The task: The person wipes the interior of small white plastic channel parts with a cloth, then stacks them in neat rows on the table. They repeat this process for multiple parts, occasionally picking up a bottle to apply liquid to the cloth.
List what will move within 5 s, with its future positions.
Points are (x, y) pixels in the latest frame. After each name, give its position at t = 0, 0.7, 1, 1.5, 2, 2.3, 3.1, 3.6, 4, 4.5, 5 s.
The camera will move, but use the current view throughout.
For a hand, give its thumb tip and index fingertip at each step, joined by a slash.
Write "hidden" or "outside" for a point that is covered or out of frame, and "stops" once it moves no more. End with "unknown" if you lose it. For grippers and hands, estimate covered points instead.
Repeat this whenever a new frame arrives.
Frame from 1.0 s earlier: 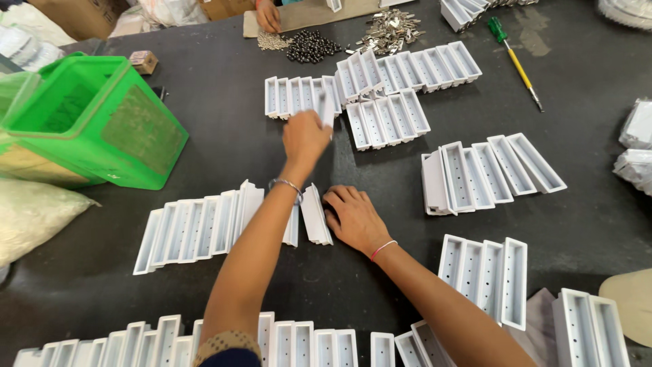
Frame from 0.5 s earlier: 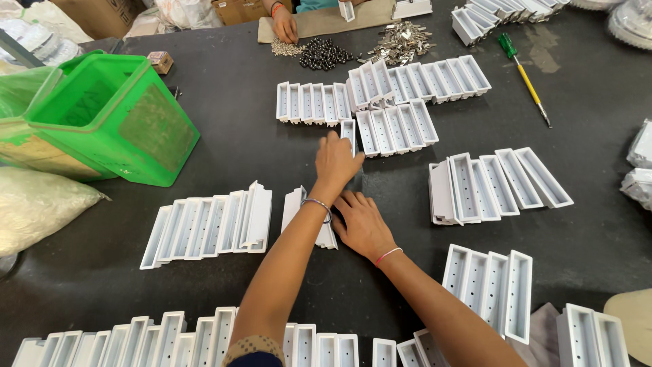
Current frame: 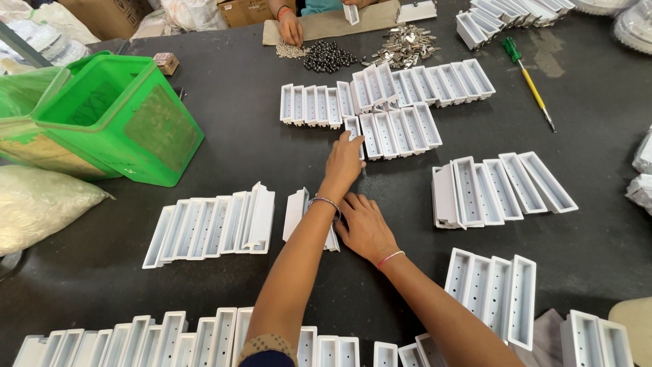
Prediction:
white plastic channel part: (362, 90) (362, 90) (362, 90) (362, 90) (362, 90) (362, 88) (339, 144) stops
left hand: (361, 166)/(362, 137) (340, 124)/(338, 123) (343, 113)/(347, 108) (337, 115)/(341, 113) (352, 107)/(355, 95) (373, 106)/(365, 103) (343, 169)/(337, 163) (305, 115)/(309, 103) (298, 116)/(305, 116) (300, 120)/(305, 121) (288, 121)/(291, 118)

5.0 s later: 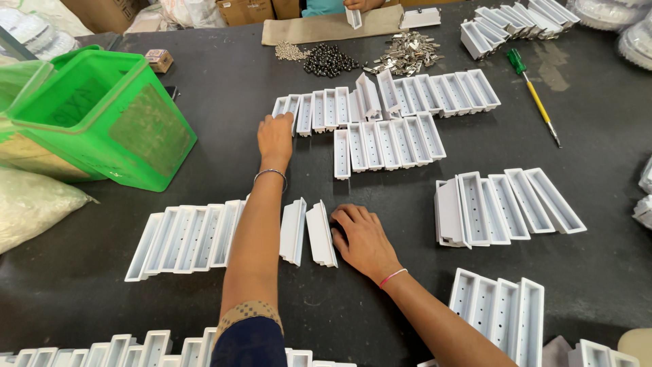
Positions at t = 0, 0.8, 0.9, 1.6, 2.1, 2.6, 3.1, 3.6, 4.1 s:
white plastic channel part: (357, 147) (357, 147) (357, 147) (357, 147) (357, 147) (357, 147) (357, 147) (341, 145) (352, 145)
white plastic channel part: (341, 154) (341, 154) (341, 154) (341, 154) (341, 154) (341, 154) (326, 152) (324, 140) (335, 136)
white plastic channel part: (368, 96) (368, 96) (368, 96) (368, 96) (371, 95) (347, 116) hidden hidden hidden
left hand: (286, 125)/(289, 122) (280, 116)/(284, 113) (279, 118)/(285, 110) (338, 123)/(347, 112) (373, 113)/(364, 107) (335, 140)/(332, 141) (335, 181)/(331, 161) (361, 176)/(367, 144) (363, 153)/(363, 126)

